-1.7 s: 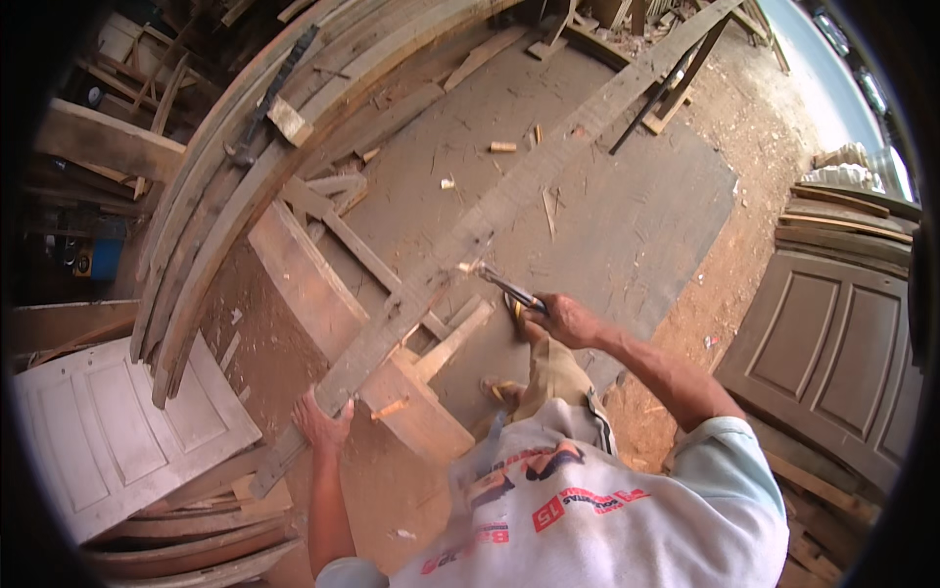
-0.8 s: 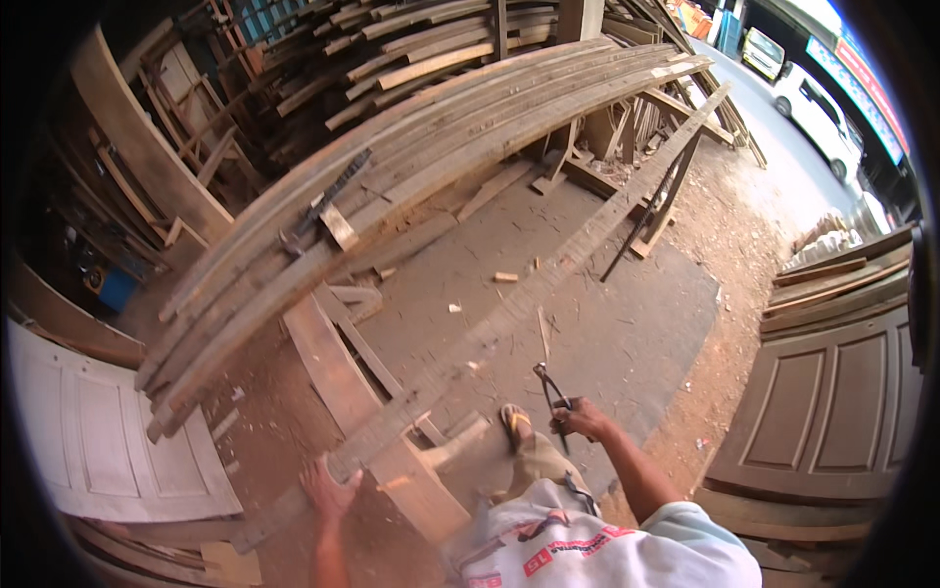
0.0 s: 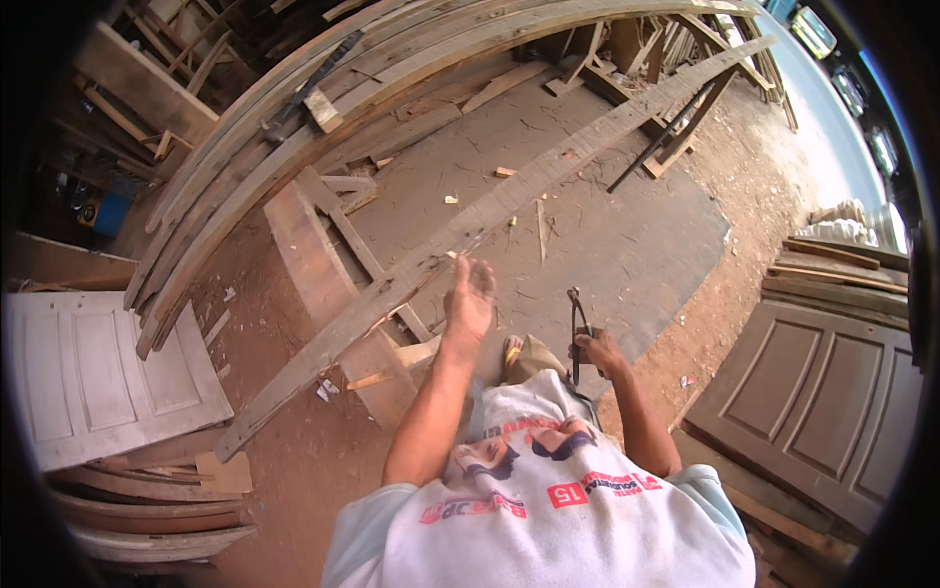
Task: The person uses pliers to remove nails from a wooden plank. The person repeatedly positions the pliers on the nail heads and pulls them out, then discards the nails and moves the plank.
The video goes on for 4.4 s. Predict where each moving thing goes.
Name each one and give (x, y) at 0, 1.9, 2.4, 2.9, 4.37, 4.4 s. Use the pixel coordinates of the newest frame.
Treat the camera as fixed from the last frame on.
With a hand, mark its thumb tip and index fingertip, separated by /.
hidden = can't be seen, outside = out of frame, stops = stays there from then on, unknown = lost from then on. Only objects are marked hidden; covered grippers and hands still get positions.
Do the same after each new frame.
long weathered wooden plank: (477, 220) (482, 216) (484, 207) (492, 206) (486, 222) (486, 223)
black metal pincer pliers: (579, 329) (556, 366) (541, 309) (543, 294) (581, 240) (580, 241)
left hand: (459, 259)/(472, 261) (453, 302)/(457, 291) (422, 288)/(406, 237) (412, 299)/(399, 246) (407, 314)/(399, 256) (407, 314)/(399, 256)
right hand: (576, 336)/(573, 336) (557, 386)/(562, 387) (540, 329)/(537, 318) (546, 305)/(539, 298) (590, 246)/(580, 251) (587, 250)/(577, 253)

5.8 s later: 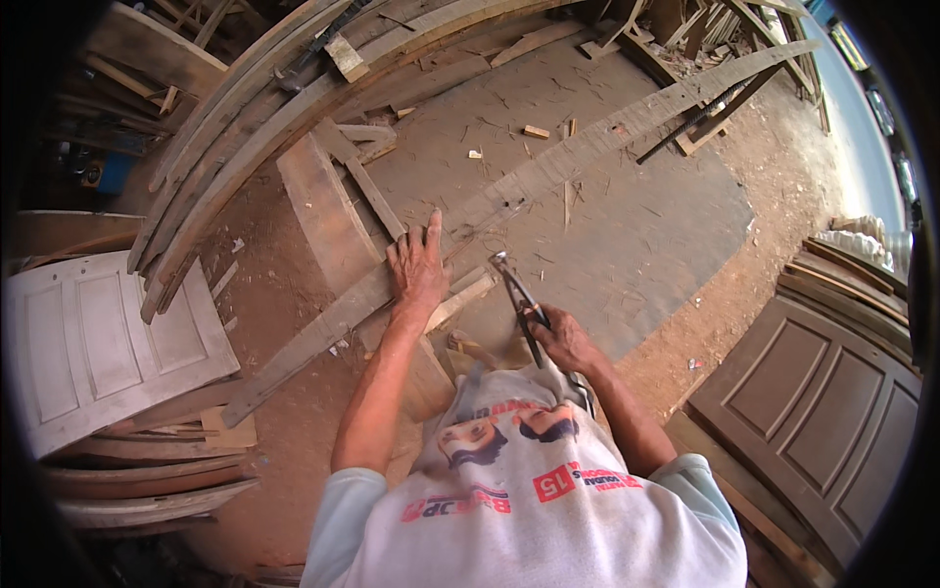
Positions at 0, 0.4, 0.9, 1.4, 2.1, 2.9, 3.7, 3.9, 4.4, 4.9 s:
long weathered wooden plank: (507, 193) (505, 190) (499, 193) (504, 190) (504, 192) (509, 188) (489, 200) stops
black metal pincer pliers: (521, 300) (538, 289) (537, 284) (552, 288) (536, 272) (545, 296) (508, 285) (512, 285) (490, 290) (482, 293)
left hand: (447, 269)/(434, 210) (493, 238)/(491, 222) (504, 293)/(491, 282) (488, 226)/(490, 235) (494, 279)/(488, 271) (474, 243)/(480, 238) (430, 276)/(403, 233) (430, 277)/(404, 234) (435, 276)/(404, 235) (441, 273)/(410, 232)
right hand: (536, 328)/(527, 313) (547, 313)/(542, 306) (547, 310)/(547, 309) (561, 311)/(558, 305) (551, 294)/(551, 294) (554, 315)/(551, 316) (524, 307)/(510, 293) (526, 298)/(514, 290) (482, 305)/(484, 327) (483, 300)/(464, 313)

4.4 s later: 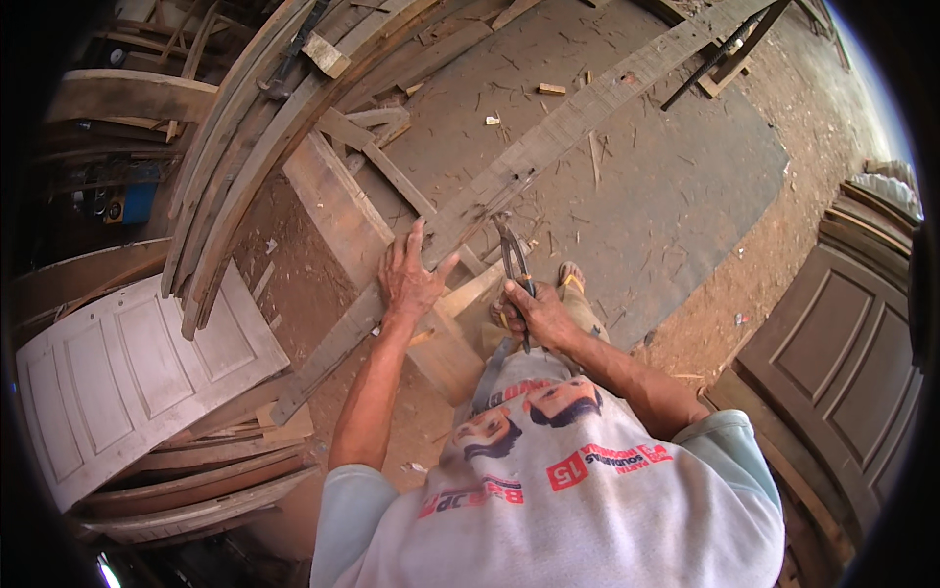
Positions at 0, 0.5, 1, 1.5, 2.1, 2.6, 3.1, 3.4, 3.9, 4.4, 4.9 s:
black metal pincer pliers: (514, 266) (503, 273) (612, 280) (543, 253) (550, 241) (495, 260) (525, 260) (542, 253) (541, 259) (551, 256) (541, 218)
left hand: (457, 258)/(420, 220) (462, 253)/(425, 216) (464, 260)/(427, 222) (453, 260)/(418, 224) (464, 253)/(425, 218) (465, 251)/(427, 214) (460, 253)/(424, 216) (458, 258)/(422, 221) (458, 259)/(423, 221) (459, 258)/(423, 221) (371, 339)/(332, 302)
right hand: (508, 283)/(512, 305) (505, 280)/(488, 295) (616, 304)/(620, 306) (555, 279)/(550, 269) (553, 263)/(558, 262) (485, 267)/(477, 279) (528, 287)/(522, 270) (545, 273)/(541, 261) (539, 274)/(537, 275) (562, 275)/(567, 274) (542, 249)/(547, 252)

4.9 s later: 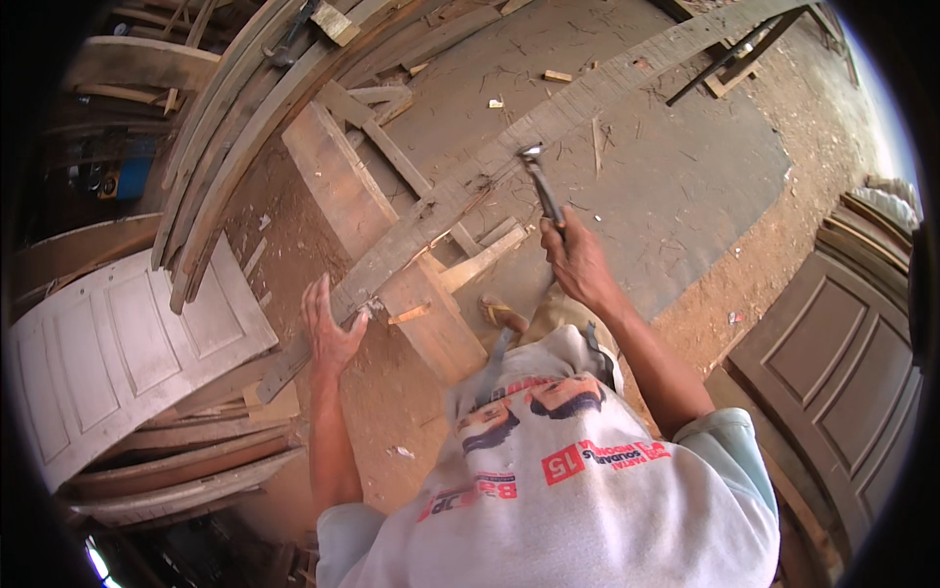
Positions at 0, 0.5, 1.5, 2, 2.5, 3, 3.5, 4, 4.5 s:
long weathered wooden plank: (499, 156) (499, 151) (501, 159) (500, 134) (505, 149) (505, 161) (505, 167) stops
black metal pincer pliers: (546, 196) (512, 273) (504, 258) (467, 240) (467, 286) (467, 294) (471, 295) (481, 294) (473, 292)
left hand: (364, 313)/(325, 273) (348, 324)/(324, 280) (348, 324)/(327, 279) (330, 316)/(336, 273) (345, 319)/(330, 274) (352, 323)/(331, 279) stops
right hand: (547, 226)/(551, 231) (517, 282)/(512, 270) (500, 265)/(494, 280) (460, 265)/(462, 266) (481, 308)/(471, 282) (477, 304)/(457, 299) (490, 299)/(463, 297) (497, 297)/(470, 297) (478, 293)/(463, 313)

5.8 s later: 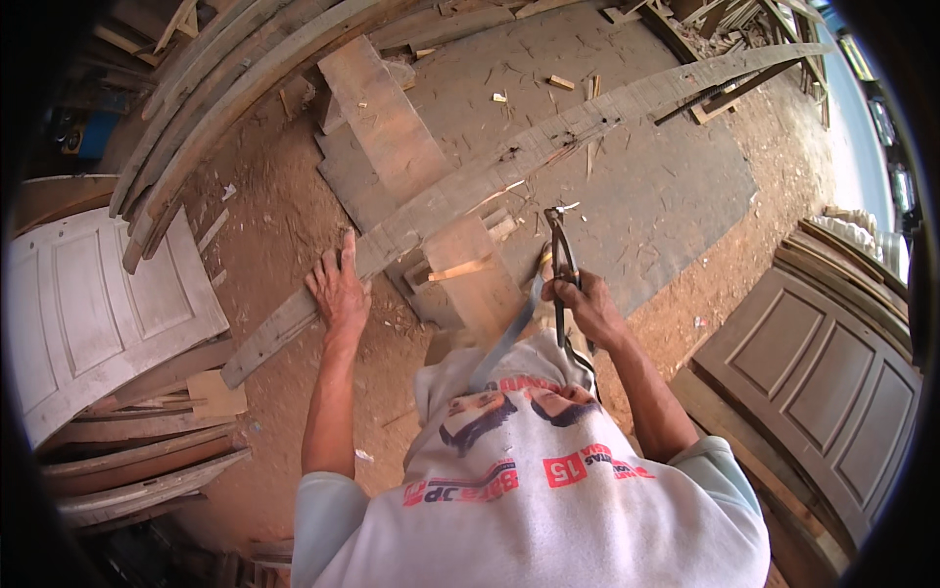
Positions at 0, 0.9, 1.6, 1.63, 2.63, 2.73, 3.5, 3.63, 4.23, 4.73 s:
long weathered wooden plank: (511, 159) (525, 115) (543, 111) (544, 109) (541, 107) (541, 109) (558, 100) (560, 99) (556, 100) (515, 125)
black metal pincer pliers: (562, 265) (567, 244) (576, 248) (576, 243) (605, 242) (592, 255) (588, 173) (597, 148) (597, 130) (603, 166)
left hand: (362, 285)/(349, 231) (339, 272)/(333, 228) (482, 161)/(488, 141) (481, 160)/(487, 143) (470, 176)/(455, 129) (469, 170)/(454, 126) (460, 172)/(465, 131) (458, 172)/(467, 131) (456, 175)/(465, 133) (358, 249)/(308, 192)
right hand: (557, 284)/(550, 280) (566, 256)/(556, 251) (575, 264)/(564, 259) (578, 258)/(566, 255) (603, 253)/(597, 242) (591, 268)/(585, 257) (584, 182)/(576, 180) (583, 153)/(574, 156) (586, 136)/(578, 152) (582, 175)/(571, 178)

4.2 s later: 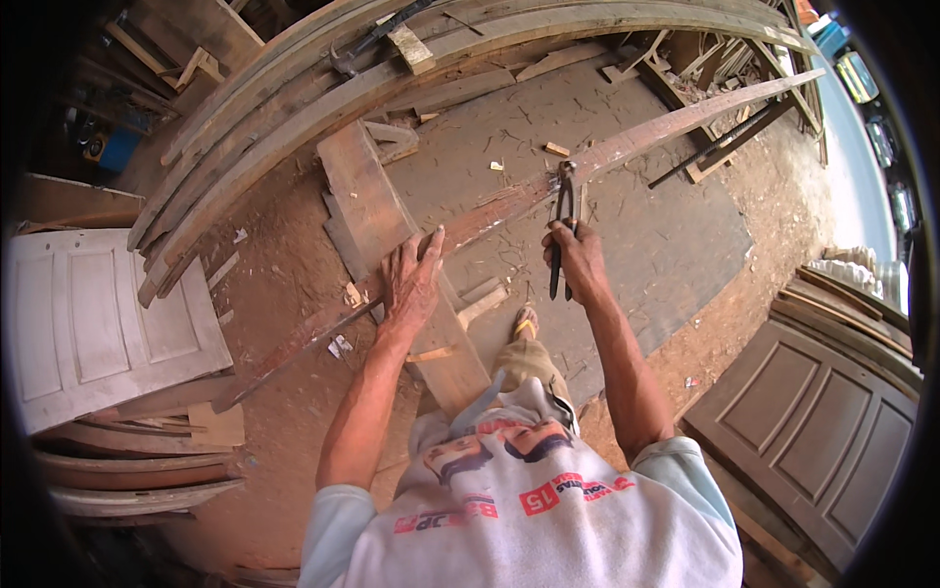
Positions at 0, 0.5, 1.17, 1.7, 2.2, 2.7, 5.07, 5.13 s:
long weathered wooden plank: (526, 193) (486, 218) (478, 222) (464, 244) (456, 250) (448, 239) (437, 283) (435, 284)
black metal pincer pliers: (564, 220) (564, 259) (476, 293) (447, 337) (428, 344) (439, 359) (392, 387) (391, 388)
left hand: (433, 265)/(439, 229) (346, 327)/(304, 273) (312, 360)/(290, 322) (315, 356)/(299, 337) (313, 357)/(297, 337) (314, 359)/(292, 330) (327, 382)/(311, 341) (326, 381)/(311, 340)
right hand: (553, 227)/(546, 242) (543, 269)/(536, 270) (475, 308)/(470, 304) (448, 345)/(444, 337) (429, 357)/(425, 348) (444, 388)/(431, 362) (388, 397)/(384, 407) (386, 396)/(383, 408)

